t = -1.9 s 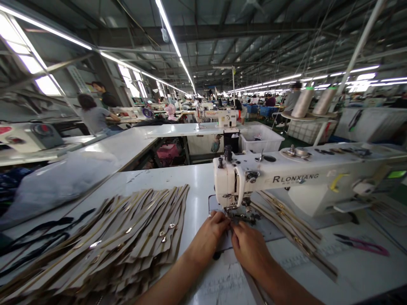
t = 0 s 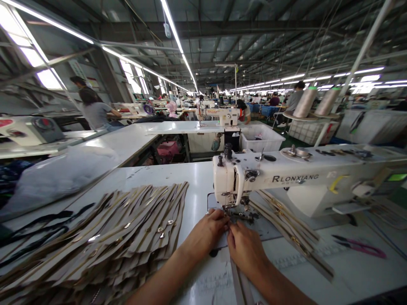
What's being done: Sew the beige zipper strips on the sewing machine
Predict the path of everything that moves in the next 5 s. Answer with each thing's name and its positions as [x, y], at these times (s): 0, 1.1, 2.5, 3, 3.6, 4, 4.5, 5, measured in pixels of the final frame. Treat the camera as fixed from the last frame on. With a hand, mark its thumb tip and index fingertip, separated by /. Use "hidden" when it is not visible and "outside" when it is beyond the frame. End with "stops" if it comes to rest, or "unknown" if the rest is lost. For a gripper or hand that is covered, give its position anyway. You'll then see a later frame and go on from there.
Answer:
beige zipper strip: [237, 271] [237, 268] [231, 270] [229, 268] [200, 235] [162, 227] hidden hidden
left hand: [227, 227]/[232, 227] [227, 229]/[234, 226] [224, 228]/[229, 228] [224, 229]/[226, 229] [196, 216]/[204, 215] [172, 204]/[174, 205] [242, 266]/[243, 271] [236, 263]/[242, 265]
right hand: [234, 231]/[228, 228] [240, 250]/[231, 238] [232, 229]/[228, 230] [232, 232]/[226, 223] [230, 235]/[222, 231] [231, 234]/[222, 232] unknown

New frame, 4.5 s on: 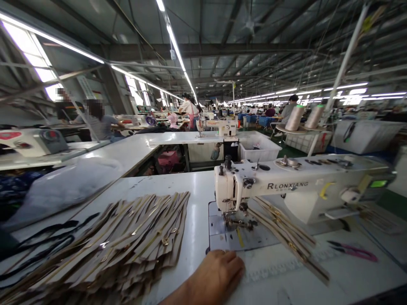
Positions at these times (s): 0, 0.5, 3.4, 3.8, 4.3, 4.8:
beige zipper strip: [284, 229] [284, 229] [214, 225] [224, 237] [226, 237] [226, 232]
left hand: [242, 271]/[243, 276] [236, 267]/[242, 270] [202, 215]/[197, 204] [221, 233]/[225, 233] [222, 231]/[227, 229] [222, 229]/[226, 229]

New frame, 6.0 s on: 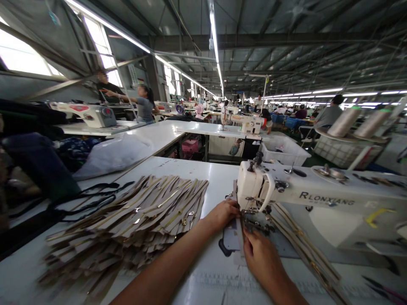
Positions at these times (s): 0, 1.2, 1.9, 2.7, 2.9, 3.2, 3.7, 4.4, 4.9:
beige zipper strip: [240, 219] [241, 220] [242, 223] [244, 225] [245, 225] [244, 223] [240, 213] [238, 209] [228, 232]
left hand: [240, 217]/[240, 222] [241, 223]/[239, 221] [242, 242]/[247, 238] [242, 241]/[249, 242] [242, 241]/[249, 242] [241, 238]/[244, 239] [240, 228]/[238, 230] [238, 223]/[236, 227] [243, 267]/[244, 274]
right hand: [249, 239]/[242, 229] [251, 240]/[243, 232] [251, 249]/[249, 253] [252, 249]/[258, 264] [252, 250]/[260, 265] [251, 246]/[258, 261] [248, 236]/[241, 228] [248, 242]/[241, 239] [259, 233]/[252, 235]

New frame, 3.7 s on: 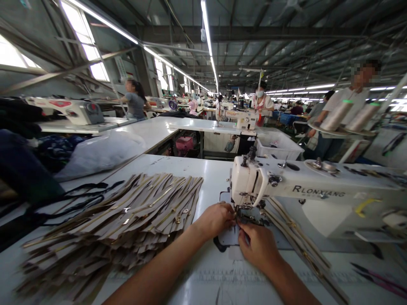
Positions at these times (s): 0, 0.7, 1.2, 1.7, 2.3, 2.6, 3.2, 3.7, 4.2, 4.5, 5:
beige zipper strip: [235, 209] [233, 205] [223, 229] [254, 262] [247, 262] [246, 264] [246, 261] [246, 262] [245, 263] [246, 264] [247, 267]
left hand: [235, 224]/[233, 226] [233, 219]/[231, 223] [237, 262]/[238, 268] [263, 255]/[264, 253] [237, 227]/[235, 232] [237, 227]/[239, 228] [240, 228]/[242, 228] [238, 226]/[240, 228] [237, 224]/[241, 227] [237, 226]/[239, 227] [239, 228]/[246, 228]
right hand: [243, 232]/[236, 224] [243, 237]/[236, 235] [254, 228]/[247, 230] unknown

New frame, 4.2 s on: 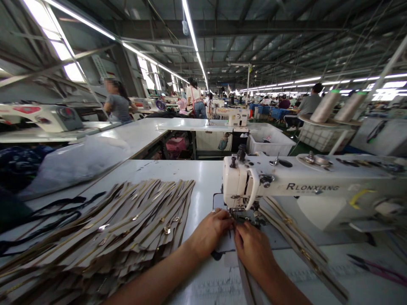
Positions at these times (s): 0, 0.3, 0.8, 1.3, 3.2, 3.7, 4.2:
beige zipper strip: [243, 269] [244, 271] [245, 274] [244, 279] hidden hidden [105, 212]
right hand: [240, 231]/[235, 231] [241, 232]/[236, 235] [245, 247]/[238, 237] [248, 258]/[238, 251] unknown

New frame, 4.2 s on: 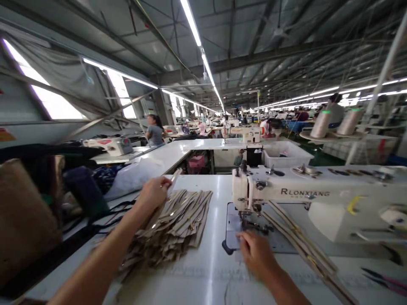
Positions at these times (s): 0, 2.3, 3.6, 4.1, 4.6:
beige zipper strip: [305, 255] [233, 228] [241, 232] [242, 226] [241, 229]
left hand: [170, 188]/[173, 188] [226, 207]/[226, 205] [237, 224]/[241, 227] unknown
right hand: [244, 239]/[236, 238] [241, 240]/[236, 240] [253, 240]/[245, 238] [251, 240]/[244, 229] [251, 238]/[245, 228]

